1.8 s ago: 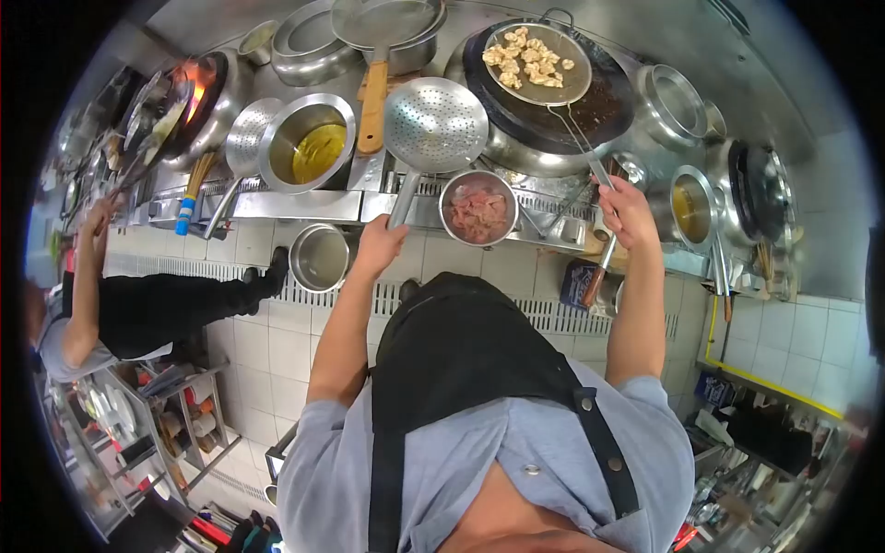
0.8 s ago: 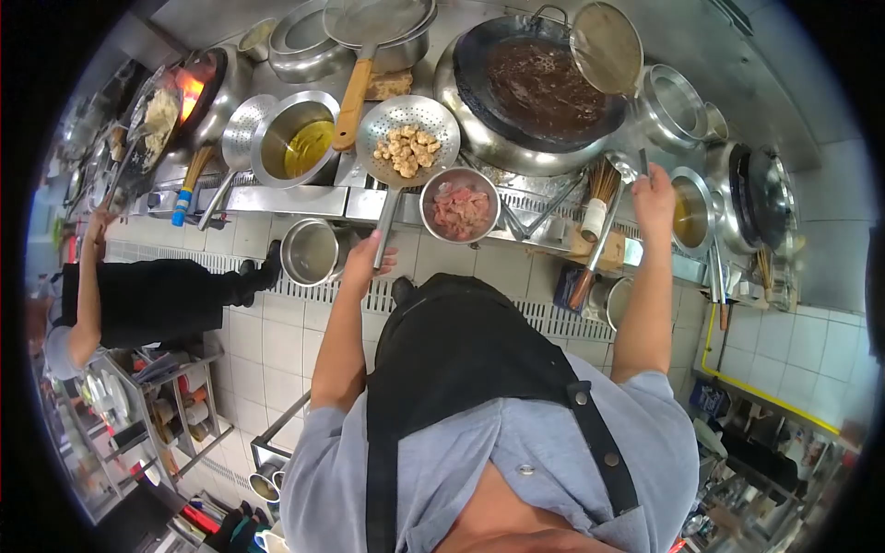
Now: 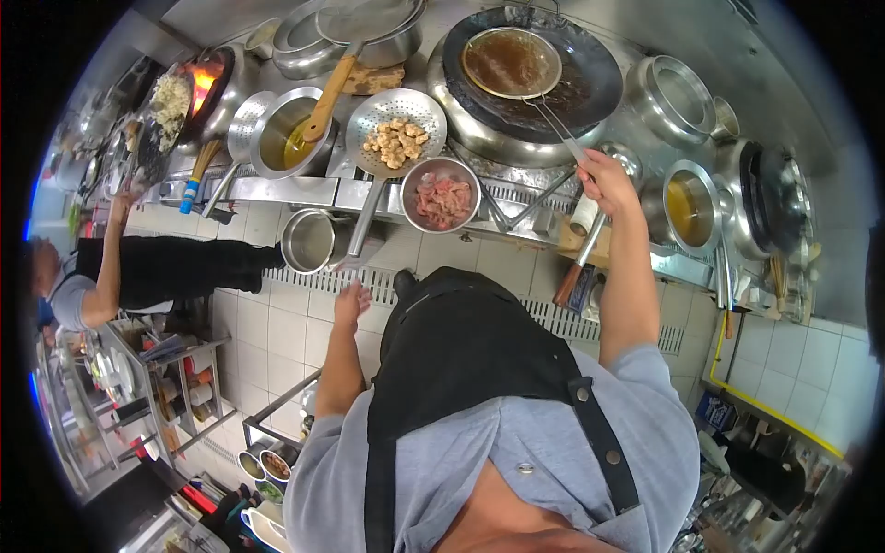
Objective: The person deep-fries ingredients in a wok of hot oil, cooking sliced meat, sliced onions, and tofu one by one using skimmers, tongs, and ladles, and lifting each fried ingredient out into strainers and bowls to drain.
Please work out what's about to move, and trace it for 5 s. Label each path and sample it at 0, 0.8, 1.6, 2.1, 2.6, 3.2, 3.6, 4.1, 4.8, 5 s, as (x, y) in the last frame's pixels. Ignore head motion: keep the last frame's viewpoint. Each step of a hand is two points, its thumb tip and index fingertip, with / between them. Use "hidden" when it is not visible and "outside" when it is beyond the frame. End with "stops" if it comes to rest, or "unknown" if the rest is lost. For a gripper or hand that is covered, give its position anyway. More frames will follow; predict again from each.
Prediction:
small mesh skimmer with wire handle: (512, 64) (429, 55) (696, 188) (701, 195) stops
small steel bowl: (440, 195) (440, 195) (440, 195) (440, 195) (440, 195) (440, 195) (440, 192) (436, 173) (443, 106) (438, 94)
sliced raw meat: (442, 200) (442, 200) (442, 200) (442, 200) (442, 200) (442, 200) (442, 198) (435, 180) (434, 112) (437, 102)
long steel tongs: (514, 205) (514, 205) (514, 205) (514, 205) (514, 205) (514, 205) (502, 190) (545, 248) (504, 163) (534, 121)
left hand: (352, 279)/(359, 285) (366, 270)/(376, 281) (495, 239)/(501, 238) (498, 228)/(511, 228) (502, 236)/(509, 238) (424, 265)/(427, 268) (411, 215)/(411, 221) (398, 196)/(396, 199) (412, 141)/(409, 148) (413, 123)/(410, 128)
right hand: (577, 161)/(569, 155) (520, 191)/(518, 174) (662, 275)/(660, 271) (667, 289)/(659, 288) (563, 378)/(562, 383) (538, 234)/(534, 236) (510, 205)/(506, 207) (521, 326)/(551, 283) (538, 212)/(545, 177) (576, 165)/(580, 142)

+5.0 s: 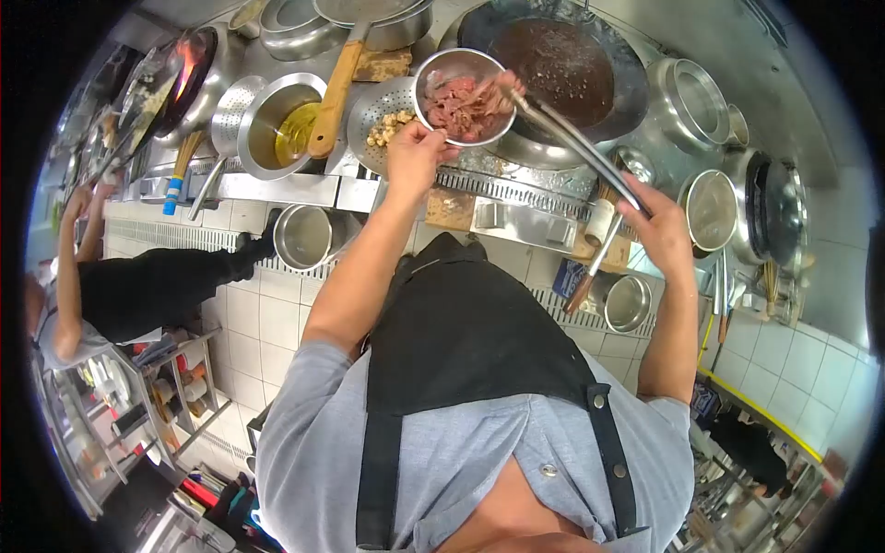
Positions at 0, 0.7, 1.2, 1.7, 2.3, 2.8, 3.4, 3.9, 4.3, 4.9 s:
small steel bowl: (465, 97) (441, 108) (485, 78) (462, 65) (516, 63) (500, 54) (510, 58) (478, 46) (498, 43) (490, 35)
sliced raw meat: (462, 105) (439, 119) (473, 86) (465, 82) (509, 77) (498, 71) (508, 75) (484, 60) (499, 55) (496, 51)
long steel tongs: (574, 144) (622, 90) (563, 138) (599, 121) (604, 133) (604, 130) (581, 122) (592, 62) (573, 110) (608, 63)
left hand: (438, 131)/(434, 136) (417, 145)/(415, 153) (451, 110)/(443, 119) (440, 91)/(436, 100) (488, 87)/(479, 98) (475, 73)/(467, 80) (484, 76)/(476, 84) (457, 69)/(451, 76) (472, 64)/(466, 72) (470, 54)/(464, 62)
right hand: (618, 205)/(623, 177) (643, 132)/(658, 114) (602, 195)/(606, 160) (629, 165)/(634, 142) (640, 184)/(648, 147) (630, 169)/(635, 149) (614, 163)/(617, 133) (612, 100)/(624, 83) (605, 154)/(609, 126) (621, 104)/(635, 88)

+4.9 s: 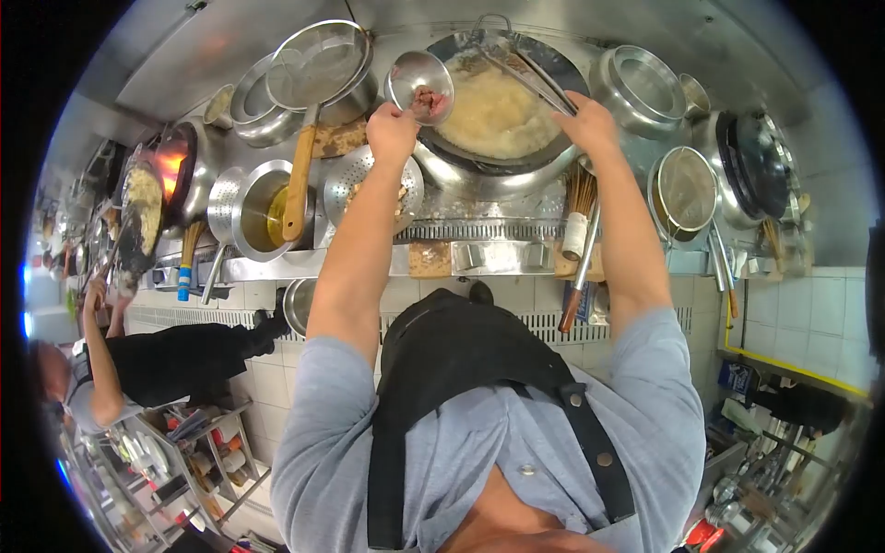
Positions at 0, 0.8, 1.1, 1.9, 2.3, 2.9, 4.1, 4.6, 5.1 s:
small steel bowl: (419, 88) (451, 74) (451, 88) (389, 146) (363, 221) (335, 248) outside stops
sliced raw meat: (429, 102) (555, 94) hidden hidden hidden hidden hidden hidden hidden
long steel tongs: (532, 79) (578, 125) (552, 128) (565, 155) (549, 254) (487, 228) hidden hidden (484, 236)
small steel bowl: hidden hidden hidden hidden hidden hidden outside outside (451, 540)
sliced red onion rings: hidden hidden hidden hidden hidden hidden outside outside (447, 536)
left hand: (403, 114)/(400, 123) (428, 99)/(424, 107) (426, 114)/(422, 121) (371, 182)/(371, 191) (343, 255)/(343, 260) (320, 290)/(323, 292) outside outside (472, 544)/(469, 542)
right hand: (551, 115)/(563, 95) (593, 167)/(603, 147) (573, 175)/(584, 144) (570, 211)/(587, 187) (527, 316)/(559, 296) (481, 260)/(507, 237) (453, 521)/(442, 519) (482, 546)/(482, 538) (416, 432)/(406, 427)

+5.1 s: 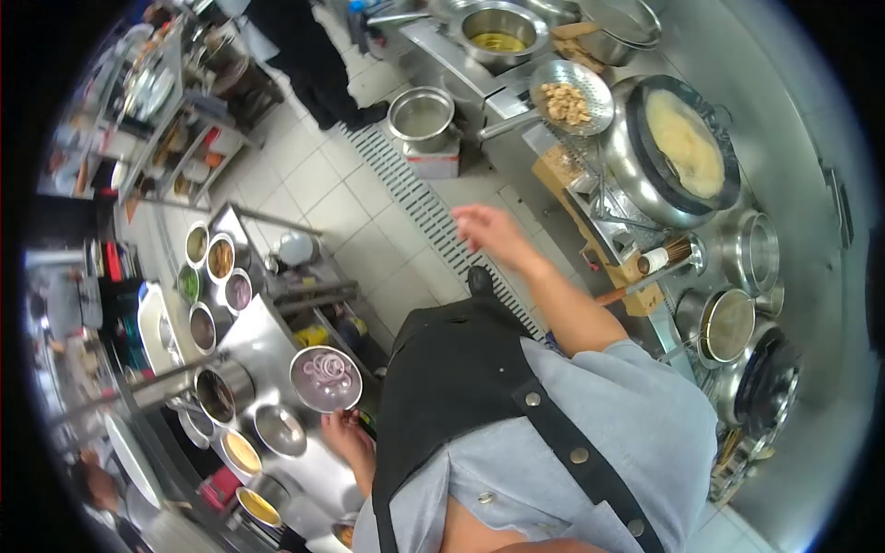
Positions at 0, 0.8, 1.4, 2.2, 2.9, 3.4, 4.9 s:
small steel bowl: (326, 379) (423, 118) outside (728, 98) (652, 86) (429, 101) hidden
sliced red onion rings: (328, 371) (430, 116) outside (758, 125) hidden hidden hidden
large mesh strainer with wooden handle: (625, 19) (614, 19) (683, 67) (702, 122) (694, 137) stops
left hand: (332, 409)/(329, 405) (391, 160)/(388, 160) (551, 8)/(545, 13) (693, 78)/(695, 73) (594, 94)/(588, 99) (419, 135)/(420, 142) (648, 300)/(670, 227)
right hand: (457, 225)/(449, 217) (585, 30)/(569, 32) (636, 128)/(640, 128) (702, 212)/(694, 201) (693, 201)/(682, 198) (685, 169)/(702, 146) (679, 199)/(655, 172)

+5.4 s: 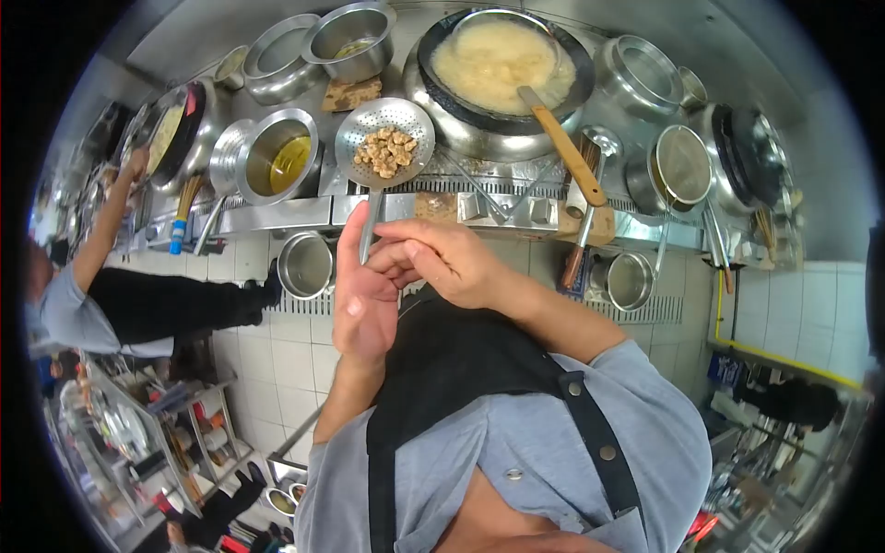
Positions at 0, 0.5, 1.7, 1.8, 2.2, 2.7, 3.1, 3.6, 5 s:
sliced red onion rings: hidden hidden outside outside (515, 32) (492, 5) outside outside outside
large mesh strainer with wooden handle: (503, 51) (503, 51) outside outside (516, 34) (501, 8) (493, 48) outside outside
long steel ladle with wooden grip: (589, 213) (589, 213) (605, 51) (584, 69) (576, 84) (603, 136) (603, 104) (622, 43) (606, 85)
left hand: (355, 300)/(370, 210) (506, 201)/(518, 198) (543, 167)/(536, 155) (537, 157)/(533, 146) (487, 158)/(483, 152) (454, 130)/(452, 127) (468, 150)/(467, 148) (482, 155)/(477, 141) (426, 147)/(426, 132)
right hand: (407, 248)/(377, 233) (534, 296)/(530, 275) (612, 128)/(621, 102) (596, 136)/(605, 106) (568, 167)/(583, 135) (566, 206)/(592, 176) (583, 179)/(607, 143) (629, 88)/(631, 60) (558, 125)/(593, 101)

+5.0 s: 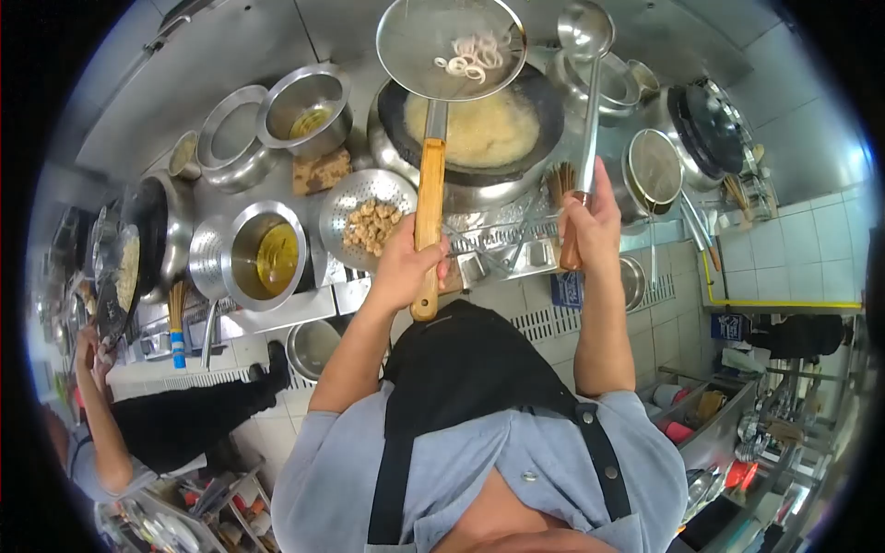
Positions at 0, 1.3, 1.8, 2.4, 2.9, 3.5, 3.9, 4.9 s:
sliced red onion rings: (470, 58) (439, 100) (455, 70) (710, 293) (683, 521) outside outside outside
large mesh strainer with wooden handle: (451, 44) (456, 83) (287, 83) (338, 124) hidden hidden hidden hidden
long steel ladle with wooden grip: (589, 131) (475, 168) (503, 173) (661, 366) (633, 539) outside outside outside
left hand: (444, 250)/(437, 232) (437, 265)/(433, 250) (329, 234)/(324, 227) (291, 226)/(290, 234) (580, 348)/(584, 330) (558, 482)/(564, 475) (517, 349)/(520, 340) (493, 375)/(494, 362)
right hand: (565, 202)/(588, 163) (500, 214)/(477, 196) (523, 285)/(516, 228) (628, 434)/(633, 386) outside/(610, 540) outside outside outside

